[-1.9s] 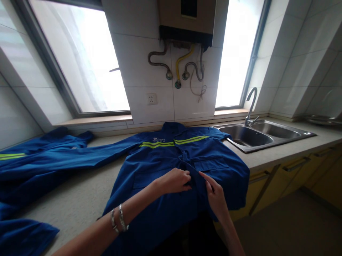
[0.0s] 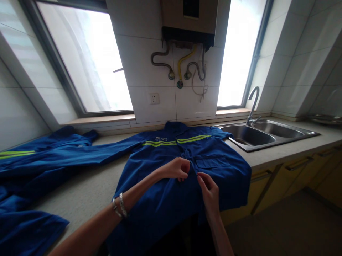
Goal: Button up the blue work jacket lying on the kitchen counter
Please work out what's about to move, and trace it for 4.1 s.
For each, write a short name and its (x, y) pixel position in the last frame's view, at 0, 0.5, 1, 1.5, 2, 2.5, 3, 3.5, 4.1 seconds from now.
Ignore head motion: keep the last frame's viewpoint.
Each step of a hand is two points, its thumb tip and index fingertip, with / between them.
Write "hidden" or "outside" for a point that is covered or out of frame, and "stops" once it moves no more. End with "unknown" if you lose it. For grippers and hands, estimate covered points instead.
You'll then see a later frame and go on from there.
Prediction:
left hand: (187, 177)/(188, 174) (189, 179)/(191, 177) (188, 182)/(189, 180) (187, 182)/(190, 180) (187, 182)/(190, 181) (194, 178)/(192, 177) (190, 183)/(193, 181) (184, 167)/(182, 172) (187, 162)/(191, 163)
right hand: (199, 177)/(197, 174) (198, 180)/(198, 176) (200, 178)/(200, 174) (198, 181)/(196, 180) (196, 181)/(196, 182) (193, 183)/(197, 186) (197, 181)/(195, 173) (202, 176)/(199, 173) (198, 163)/(192, 159)

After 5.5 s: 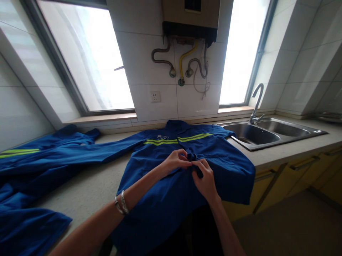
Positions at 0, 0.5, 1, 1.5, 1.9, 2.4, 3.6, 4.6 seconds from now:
left hand: (193, 165)/(187, 158) (189, 164)/(187, 158) (190, 164)/(187, 157) (188, 162)/(188, 155) (189, 162)/(187, 156) (189, 164)/(189, 161) (189, 167)/(189, 166) (189, 169)/(191, 169)
right hand: (195, 170)/(190, 164) (196, 165)/(192, 161) (195, 167)/(191, 161) (191, 165)/(190, 163) stops

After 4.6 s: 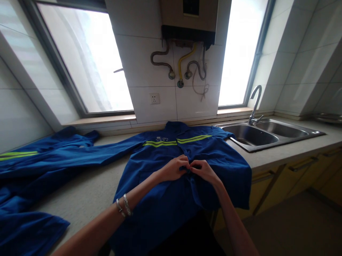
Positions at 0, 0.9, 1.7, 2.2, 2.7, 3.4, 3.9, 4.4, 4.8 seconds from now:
left hand: (188, 171)/(190, 171) (186, 170)/(190, 171) (188, 169)/(190, 166) (188, 172)/(189, 171) (189, 173)/(191, 171) (180, 154)/(179, 155) (193, 169)/(185, 162) (182, 175)/(181, 180) (185, 187)/(176, 183)
right hand: (189, 168)/(188, 169) (191, 169)/(190, 170) (190, 171)/(190, 168) (192, 172)/(191, 171) (191, 174)/(191, 172) (191, 188)/(192, 171) (198, 165)/(197, 168) (200, 162)/(198, 160) (208, 161)/(206, 162)

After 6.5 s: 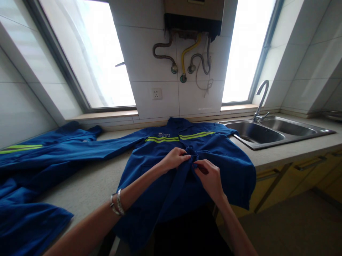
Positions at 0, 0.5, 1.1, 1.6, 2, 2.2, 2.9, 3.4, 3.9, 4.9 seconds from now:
left hand: (194, 156)/(189, 161) (194, 157)/(187, 162) (193, 159)/(188, 164) (186, 163)/(188, 162) (188, 165)/(190, 164) (188, 165)/(191, 164) (190, 163)/(190, 165) (193, 163)/(191, 165) (191, 164)/(190, 166) (193, 167)/(190, 168)
right hand: (197, 167)/(193, 164) (197, 167)/(188, 165) (197, 168)/(189, 167) (198, 167)/(191, 166) (198, 167)/(191, 167) (198, 167)/(191, 168) (199, 166)/(192, 167) (199, 166)/(192, 166) (189, 169)/(193, 160) (193, 170)/(194, 163)

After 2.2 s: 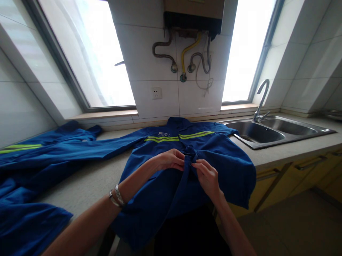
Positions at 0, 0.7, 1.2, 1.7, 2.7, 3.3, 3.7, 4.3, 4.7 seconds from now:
left hand: (188, 165)/(191, 164) (190, 163)/(190, 164) (193, 163)/(191, 165) (191, 164)/(190, 166) (193, 166)/(190, 168) (192, 170)/(192, 169) (190, 169)/(191, 171) (191, 169)/(190, 172) (194, 169)/(195, 167)
right hand: (198, 167)/(191, 167) (199, 166)/(192, 167) (199, 166)/(192, 166) (189, 169)/(192, 160) (193, 170)/(194, 163) (195, 167)/(200, 162) (195, 166)/(199, 160) (194, 168)/(198, 161) (198, 166)/(205, 162)

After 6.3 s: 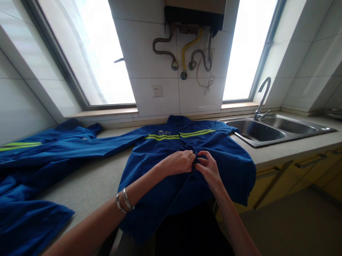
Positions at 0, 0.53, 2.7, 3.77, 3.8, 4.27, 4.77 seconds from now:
left hand: (192, 164)/(191, 161) (196, 167)/(188, 164) (186, 143)/(185, 137) (186, 146)/(186, 140) (186, 146)/(186, 140) unknown

